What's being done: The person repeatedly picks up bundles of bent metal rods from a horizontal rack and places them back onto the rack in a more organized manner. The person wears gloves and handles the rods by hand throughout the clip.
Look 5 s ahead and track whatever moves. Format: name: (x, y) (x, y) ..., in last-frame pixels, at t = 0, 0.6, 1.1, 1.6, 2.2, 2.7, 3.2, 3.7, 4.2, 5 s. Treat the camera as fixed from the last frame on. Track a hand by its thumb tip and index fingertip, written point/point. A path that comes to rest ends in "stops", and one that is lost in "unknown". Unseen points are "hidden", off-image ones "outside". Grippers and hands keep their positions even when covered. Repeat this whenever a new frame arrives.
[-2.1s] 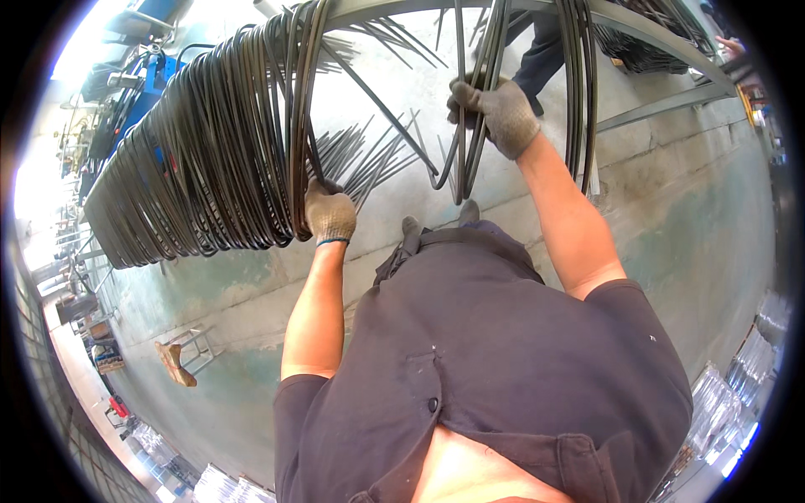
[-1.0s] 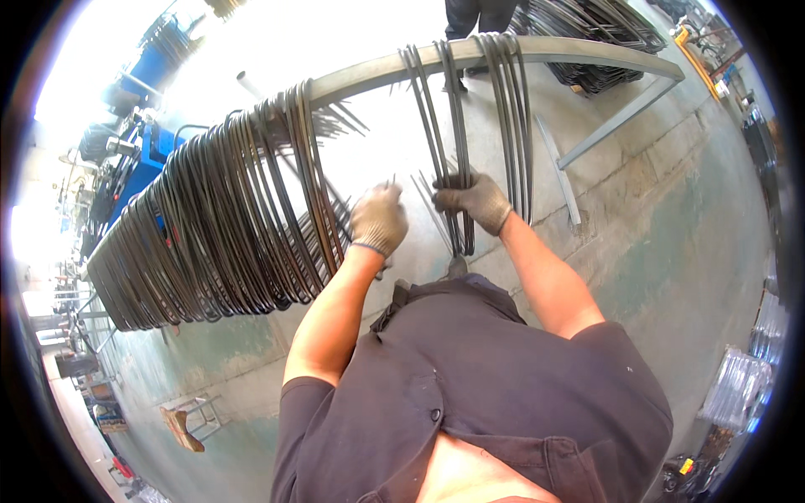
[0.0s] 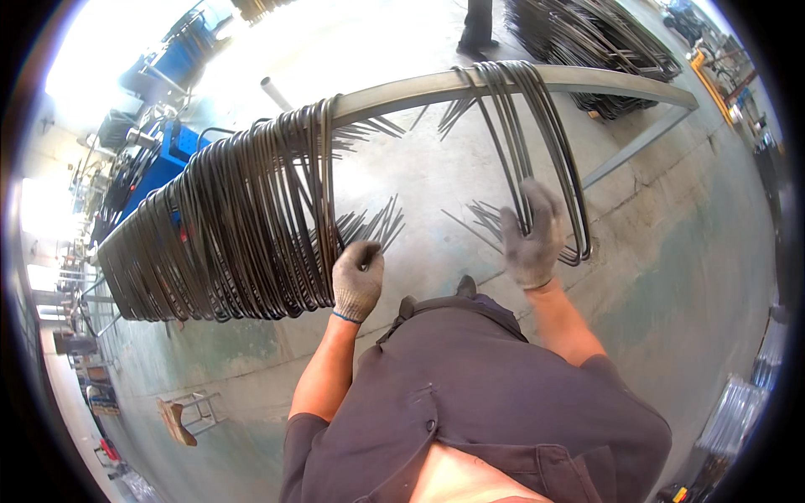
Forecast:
bundle of bent metal rods: (516, 157) (527, 168) (527, 168) (527, 168) (524, 157) (503, 166) (534, 160) (599, 130) (604, 151) (604, 151)
left hand: (378, 255)/(376, 246) (321, 259)/(321, 251) (325, 250)/(325, 244) (401, 221)/(395, 222) (367, 251)/(362, 252) (369, 258)/(366, 258) (377, 258)/(376, 258) (366, 243)/(362, 240) (314, 253)/(313, 253) (314, 262)/(312, 258)
right hand: (503, 203)/(520, 179) (333, 213)/(343, 212) (366, 206)/(368, 205) (453, 221)/(453, 224) (478, 156)/(506, 129) (456, 122)/(479, 90) (461, 85)/(462, 67) (543, 83)/(538, 67) (487, 131)/(502, 108) (343, 182)/(341, 176)

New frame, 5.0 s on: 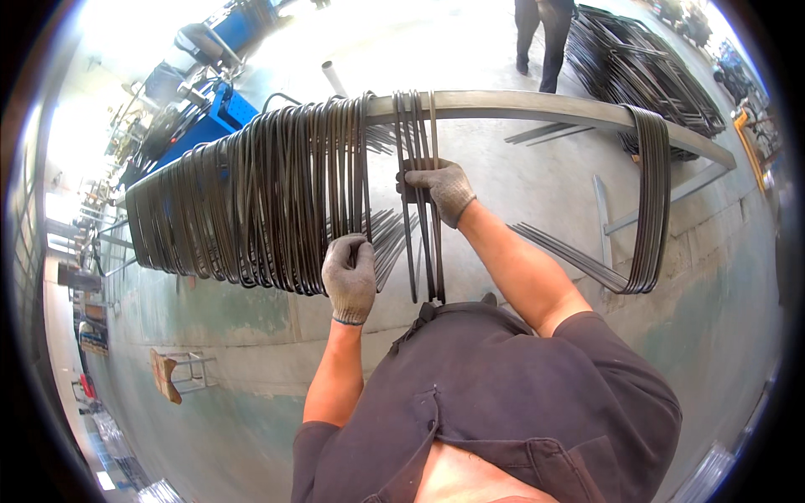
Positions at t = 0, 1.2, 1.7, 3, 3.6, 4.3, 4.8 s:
small bundle of bent metal rods: (421, 195) (508, 190) (500, 157) stops
bundle of bent metal rods: hidden (369, 176) (369, 178) (375, 182) (395, 195) (421, 195) (444, 194)
left hand: (364, 245)/(363, 241) (373, 207)/(365, 196) (382, 217)/(378, 207) (348, 200)/(339, 190) (392, 183)/(383, 175) (436, 208)/(430, 201) (457, 200)/(453, 197)
right hand: (408, 174)/(405, 168) (503, 179)/(505, 169) (353, 174)/(359, 169) (356, 160)/(346, 157) (387, 151)/(382, 148) (445, 166)/(453, 156) (454, 172)/(458, 158)

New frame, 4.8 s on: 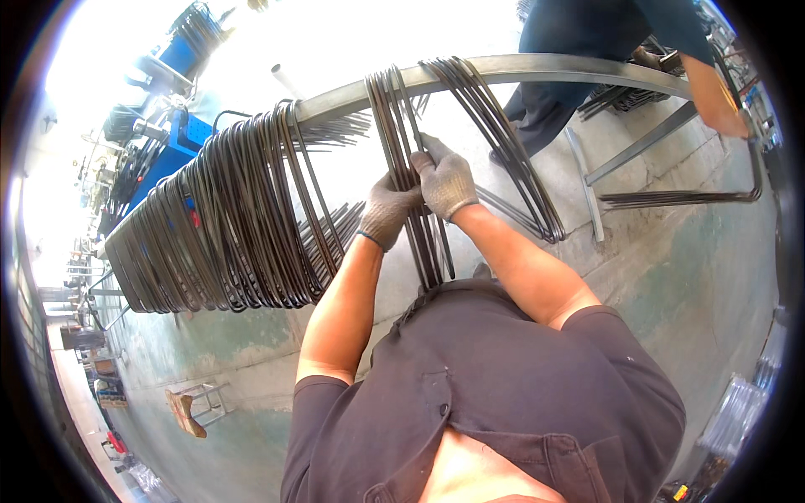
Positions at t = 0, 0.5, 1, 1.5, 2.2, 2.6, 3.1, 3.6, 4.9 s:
small bundle of bent metal rods: (501, 145) (489, 161) hidden hidden hidden hidden hidden hidden hidden
bundle of bent metal rods: (409, 182) (456, 167) (515, 150) (604, 128) (647, 122) (643, 113) (609, 147) stops
bundle of bent metal rods: hidden hidden hidden hidden hidden (301, 195) (292, 192) (376, 187) (410, 176)
left hand: (427, 183)/(422, 180) (466, 187)/(466, 178) (505, 184)/(503, 175) (589, 181)/(584, 173) (508, 189)/(501, 189) (388, 226)/(384, 220) (313, 255)/(311, 246) (337, 226)/(337, 222) (389, 207)/(383, 190)
right hand: (417, 155)/(420, 139) (480, 134)/(488, 128) (494, 140)/(491, 132) (581, 120)/(601, 103) (613, 70)/(614, 53) (619, 71)/(631, 55) (284, 201)/(284, 196) (367, 180)/(369, 173) (393, 185)/(398, 178)

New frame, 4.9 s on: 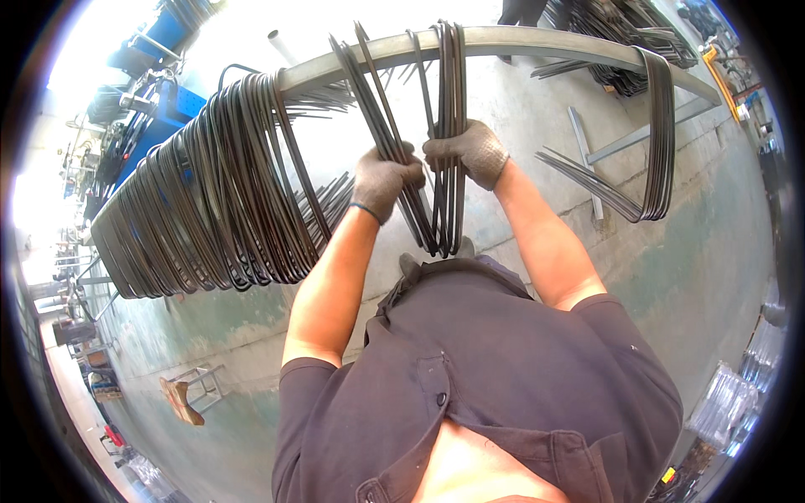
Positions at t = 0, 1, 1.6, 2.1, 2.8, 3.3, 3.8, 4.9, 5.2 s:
bundle of bent metal rods: (449, 138) (464, 122) (478, 108) (518, 114) (629, 120) (643, 130) (575, 127) (520, 129) (527, 128)
small bundle of bent metal rods: (387, 141) (336, 162) (312, 161) (296, 185) (213, 181) (267, 178) (359, 159) (377, 140) (377, 140)
left hand: (420, 171)/(411, 153) (360, 188)/(354, 177) (342, 177)/(340, 164) (321, 186)/(319, 173) (216, 190)/(234, 166) (290, 198)/(286, 182) (392, 185)/(383, 174) (508, 159)/(502, 155) (524, 166)/(519, 166)
right hand: (428, 147)/(431, 141) (442, 142)/(451, 136) (461, 139)/(467, 128) (502, 130)/(505, 123) (613, 121)/(617, 120) (631, 133)/(634, 131) (555, 125)/(558, 126) (506, 170)/(509, 172) (528, 179)/(525, 180)

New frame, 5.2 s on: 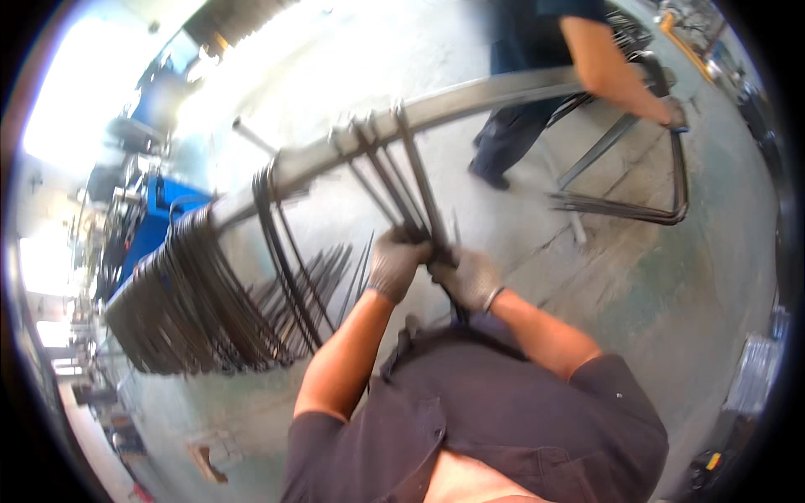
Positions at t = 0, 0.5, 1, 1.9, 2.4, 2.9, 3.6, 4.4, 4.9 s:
bundle of bent metal rods: (419, 214) (396, 211) (405, 220) (431, 207) (424, 217) (441, 206) (437, 205) (437, 205) (429, 222)
small bundle of bent metal rods: (284, 258) (284, 258) (284, 258) (284, 258) (284, 258) (284, 258) (293, 258) (361, 228) hidden
left hand: (425, 251)/(424, 251) (405, 283)/(404, 269) (424, 293)/(426, 281) (421, 294)/(425, 275) (419, 295)/(424, 281) (392, 291)/(394, 284) (316, 287)/(306, 277) (358, 207)/(357, 205) (426, 190)/(427, 184)
right hand: (427, 267)/(433, 264) (452, 284)/(457, 276) (436, 291)/(440, 285) (427, 239)/(428, 230) (411, 244)/(414, 237) (440, 241)/(443, 232) (353, 247)/(375, 210) (373, 245)/(375, 223) (350, 146)/(347, 119)

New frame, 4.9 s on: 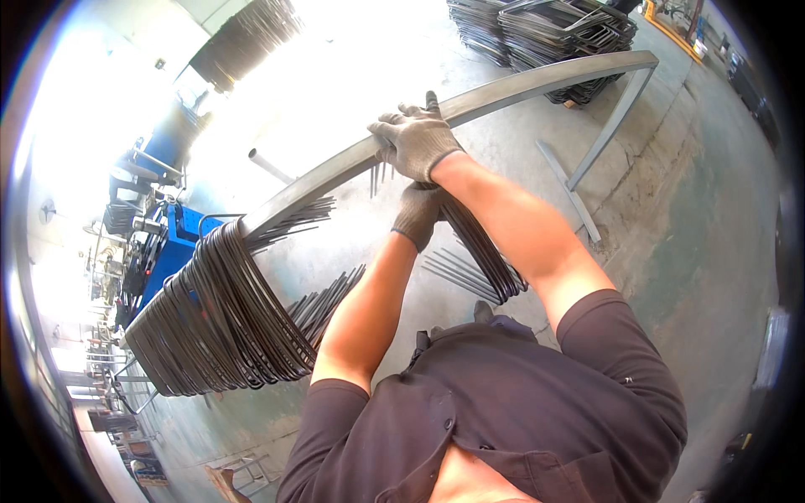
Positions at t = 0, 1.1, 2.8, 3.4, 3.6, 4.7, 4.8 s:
bundle of bent metal rods: (459, 214) (617, 103) (611, 136) stops
bundle of bent metal rods: hidden (271, 297) (347, 248) (338, 241) (347, 231) (385, 237) (391, 235)
small bundle of bent metal rods: hidden hidden (333, 263) (316, 275) (303, 292) (333, 270) (333, 267)
left hand: (453, 185)/(453, 181) (411, 294)/(408, 291) (359, 289)/(354, 277) (341, 309)/(340, 306) (333, 325)/(327, 327) (362, 302)/(358, 293) (357, 294)/(355, 288)
right hand: (381, 148)/(376, 124) (588, 62)/(584, 49) (330, 260)/(333, 254) (311, 231)/(319, 232) (310, 210)/(322, 212) (363, 248)/(370, 238) (369, 245)/(377, 235)

